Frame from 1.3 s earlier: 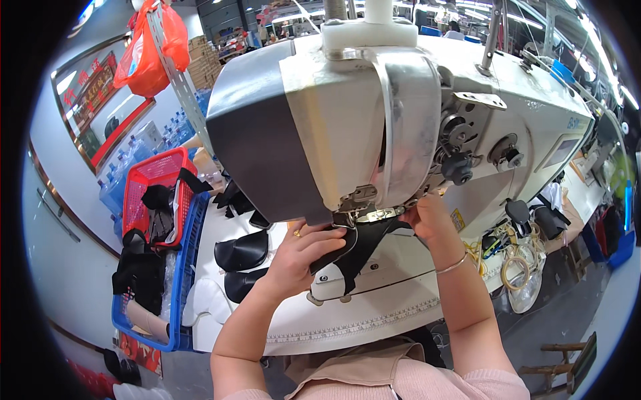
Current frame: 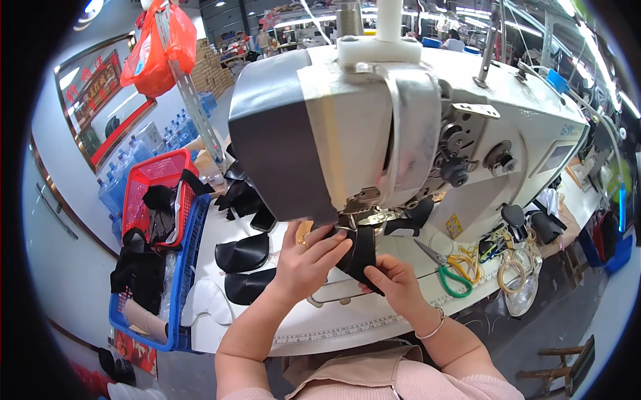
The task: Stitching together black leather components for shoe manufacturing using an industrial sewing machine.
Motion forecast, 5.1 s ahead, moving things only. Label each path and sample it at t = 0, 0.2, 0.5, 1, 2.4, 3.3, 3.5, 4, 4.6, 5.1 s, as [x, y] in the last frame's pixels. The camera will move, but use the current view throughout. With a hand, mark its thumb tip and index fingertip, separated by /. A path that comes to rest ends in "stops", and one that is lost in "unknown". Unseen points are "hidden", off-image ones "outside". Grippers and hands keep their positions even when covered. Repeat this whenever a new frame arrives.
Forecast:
black leather shoe upper: [359, 255] [361, 253] [363, 247] [367, 242] [368, 228] [275, 175] [271, 155] [264, 355] [314, 357] [359, 309]
left hand: [330, 255]/[345, 242] [333, 256]/[348, 241] [338, 257]/[348, 248] [342, 257]/[352, 246] [339, 236]/[343, 233] [306, 170]/[324, 161] [249, 140]/[261, 130] [217, 355]/[238, 335] [279, 334]/[321, 307] [334, 305]/[349, 261]
right hand: [368, 270]/[362, 268] [371, 265]/[365, 264] [374, 265]/[370, 262] [381, 253]/[376, 253] [397, 218]/[400, 222] [413, 214]/[410, 207] [426, 232]/[421, 228] [345, 278]/[338, 265] [363, 309]/[348, 267] [380, 255]/[387, 245]

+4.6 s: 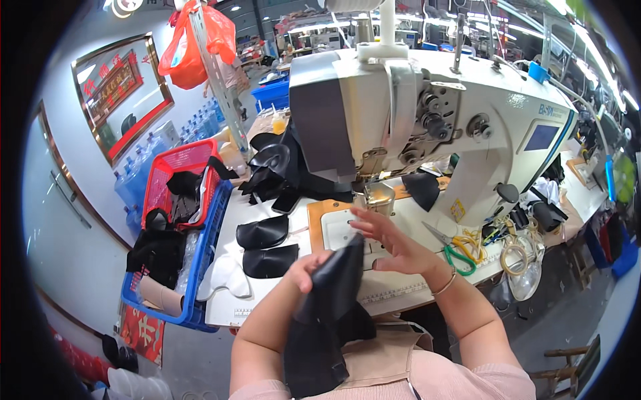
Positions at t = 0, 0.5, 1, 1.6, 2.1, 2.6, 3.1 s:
black leather shoe upper: [329, 315] [371, 272] [376, 253] [382, 249] [380, 249] [379, 248] [380, 255]
left hand: [297, 291]/[337, 267] [350, 263]/[363, 231] [371, 213]/[365, 215] [366, 213]/[366, 206] [367, 207]/[369, 203] [362, 214]/[358, 213] [363, 216]/[358, 209]
right hand: [375, 267]/[362, 230] [390, 223]/[396, 216] [385, 206]/[388, 194] [381, 194]/[380, 176] [379, 196]/[381, 171] [422, 296]/[419, 299] [410, 291]/[413, 272]

